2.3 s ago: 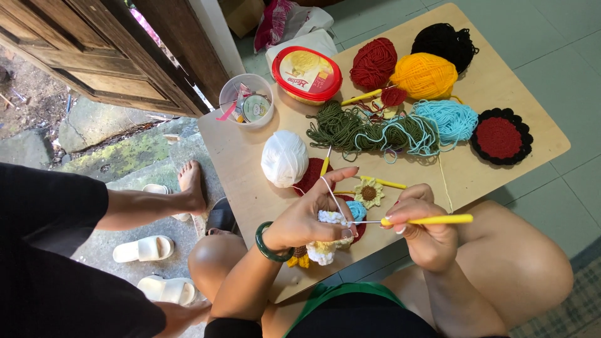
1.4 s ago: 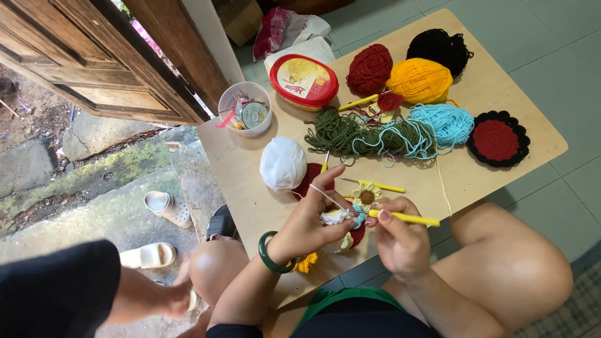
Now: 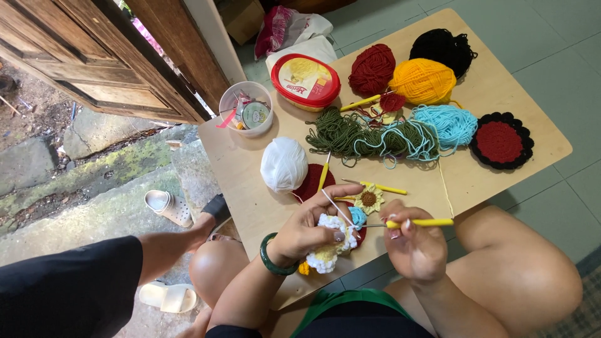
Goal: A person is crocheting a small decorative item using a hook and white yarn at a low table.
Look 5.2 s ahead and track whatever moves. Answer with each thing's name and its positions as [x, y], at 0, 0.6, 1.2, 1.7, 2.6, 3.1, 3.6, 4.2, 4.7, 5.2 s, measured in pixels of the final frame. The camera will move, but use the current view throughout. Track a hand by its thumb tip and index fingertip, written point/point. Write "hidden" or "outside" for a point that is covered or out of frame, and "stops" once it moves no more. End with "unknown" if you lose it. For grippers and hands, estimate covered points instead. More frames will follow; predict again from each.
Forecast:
yellow-handled crochet hook: [408, 223] [396, 252] [411, 237] [398, 235] [412, 223] [396, 245] [402, 218] [382, 217] stops
white and yellow crochet piece: [328, 245] [348, 247] [328, 246] [350, 229] [324, 251] [355, 238] [358, 233] [346, 234] [340, 232] [332, 230]
left hand: [339, 238]/[359, 187] [360, 240]/[358, 177] [336, 240]/[354, 184] [360, 231]/[351, 177] [331, 250]/[369, 203] [363, 237]/[361, 187] [364, 229]/[353, 210] [348, 224]/[343, 215] [337, 224]/[334, 220] [337, 220]/[329, 208]
right hand: [406, 224]/[394, 221] [385, 248]/[377, 243] [401, 238]/[394, 232] [384, 230]/[378, 222] [412, 225]/[400, 222] [367, 239]/[367, 234] [392, 218]/[386, 212] [367, 213]/[366, 207] [364, 215]/[362, 209] [365, 216]/[359, 211]

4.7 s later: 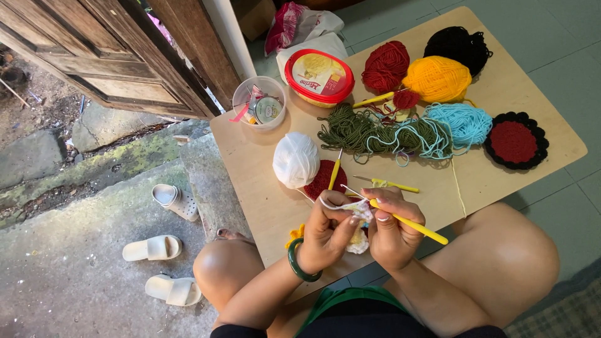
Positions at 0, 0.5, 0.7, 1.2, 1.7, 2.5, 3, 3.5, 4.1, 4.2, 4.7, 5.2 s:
yellow-handled crochet hook: [395, 215] [395, 214] [397, 213] [404, 210] [397, 230] [395, 251] [395, 255] [383, 260] [383, 259] [384, 260] [388, 252] [392, 256]
white and yellow crochet piece: [357, 227] [348, 225] [348, 226] [338, 221] [334, 215] [341, 213] [341, 211] [338, 211] [339, 213] [340, 215] [352, 212] [358, 223]
left hand: [353, 219]/[351, 215] [354, 215]/[346, 204] [355, 215]/[347, 204] [350, 212]/[342, 204] [344, 210]/[335, 205] [350, 210]/[338, 208] [350, 209]/[338, 208] [348, 207]/[335, 210] [345, 210]/[332, 212] [346, 210]/[335, 211] [354, 206]/[352, 193] [355, 214]/[346, 178]
right hand: [381, 211]/[379, 205] [382, 212]/[376, 207] [385, 211]/[381, 206] [395, 214]/[385, 212] [388, 237]/[377, 229] [379, 242]/[383, 235] [379, 244]/[380, 234] [368, 250]/[370, 242] [373, 253]/[371, 244] [373, 251]/[370, 245] [377, 239]/[374, 233] [379, 243]/[380, 238]

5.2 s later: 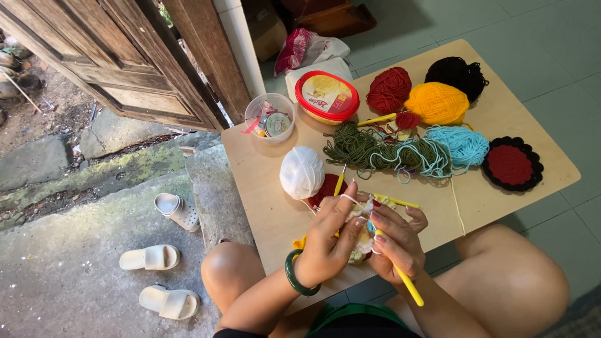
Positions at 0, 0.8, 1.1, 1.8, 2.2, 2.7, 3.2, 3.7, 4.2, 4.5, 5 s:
yellow-handled crochet hook: [393, 262] [399, 261] [392, 263] [402, 268] [401, 269] [445, 262] [428, 271] [410, 275] [411, 275] [426, 272] [433, 266]
white and yellow crochet piece: [362, 230] [356, 237] [353, 240] [359, 232] [351, 237] [378, 256] [377, 251] [375, 248] [375, 261] [368, 258] [371, 262]
left hand: [359, 221]/[352, 186] [353, 225]/[347, 185] [354, 224]/[353, 181] [363, 226]/[359, 182] [358, 229]/[354, 183] [355, 225]/[352, 210] [354, 226]/[363, 229] [374, 234]/[374, 211] [373, 246]/[379, 223] [370, 244]/[376, 218] [374, 248]/[383, 222]
right hand: [382, 249]/[383, 245] [388, 248]/[380, 247] [380, 255]/[368, 243] [382, 250]/[375, 246] [378, 251]/[372, 250] [431, 264]/[414, 259] [418, 269]/[400, 265] [390, 261]/[386, 256] [396, 269]/[394, 258] [411, 270]/[400, 260] [432, 272]/[417, 262]

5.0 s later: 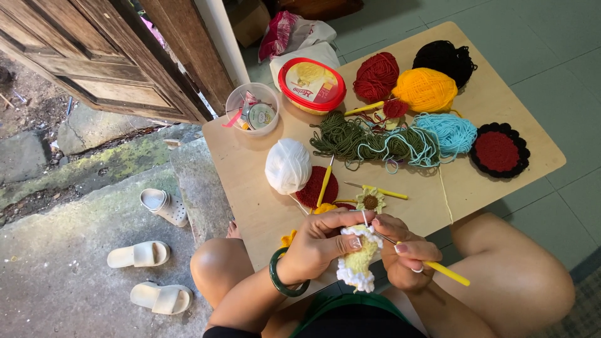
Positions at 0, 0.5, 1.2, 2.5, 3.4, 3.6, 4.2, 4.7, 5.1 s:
yellow-handled crochet hook: [420, 257] [422, 262] [425, 246] [399, 227] [398, 232] [401, 229] [402, 233] [404, 235] [407, 239]
white and yellow crochet piece: [358, 256] [358, 255] [346, 250] [342, 237] [340, 240] [337, 240] [329, 244] [326, 247] [325, 249]
left hand: [360, 242]/[369, 215] [360, 241]/[367, 214] [353, 236]/[365, 214] [352, 220]/[356, 191] [357, 224]/[340, 165] [355, 225]/[339, 163] [352, 234]/[349, 168] [353, 246]/[352, 174] [352, 245]/[356, 179]
right hand: [419, 264]/[403, 254] [414, 260]/[404, 253] [416, 248]/[401, 238] [384, 224]/[391, 220] [381, 228]/[389, 226] [383, 226]/[390, 224] [384, 236]/[391, 229] [387, 239]/[390, 232] [385, 241]/[389, 236]

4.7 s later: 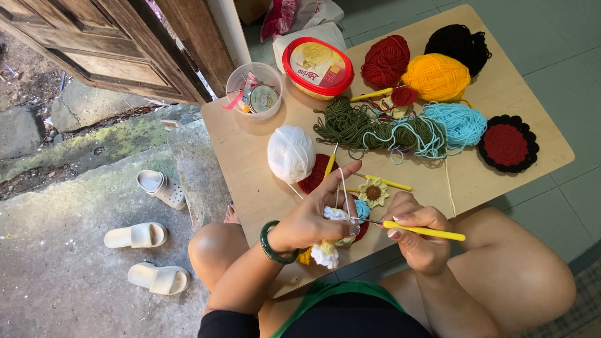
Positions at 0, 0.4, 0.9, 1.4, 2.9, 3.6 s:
yellow-handled crochet hook: [410, 229] [413, 233] [418, 230] [410, 215] [393, 203] [399, 207]
white and yellow crochet piece: [329, 238] [328, 240] [329, 241] [331, 240] [340, 214] [337, 214]
left hand: [357, 238]/[358, 163] [356, 237]/[363, 168] [355, 242]/[373, 177] [355, 239]/[376, 180] [353, 214]/[347, 159] [349, 211]/[339, 171]
right hand: [392, 232]/[396, 225] [390, 234]/[394, 229] [398, 235]/[399, 229] [401, 217]/[400, 214] [396, 201]/[386, 198] [400, 203]/[390, 201]

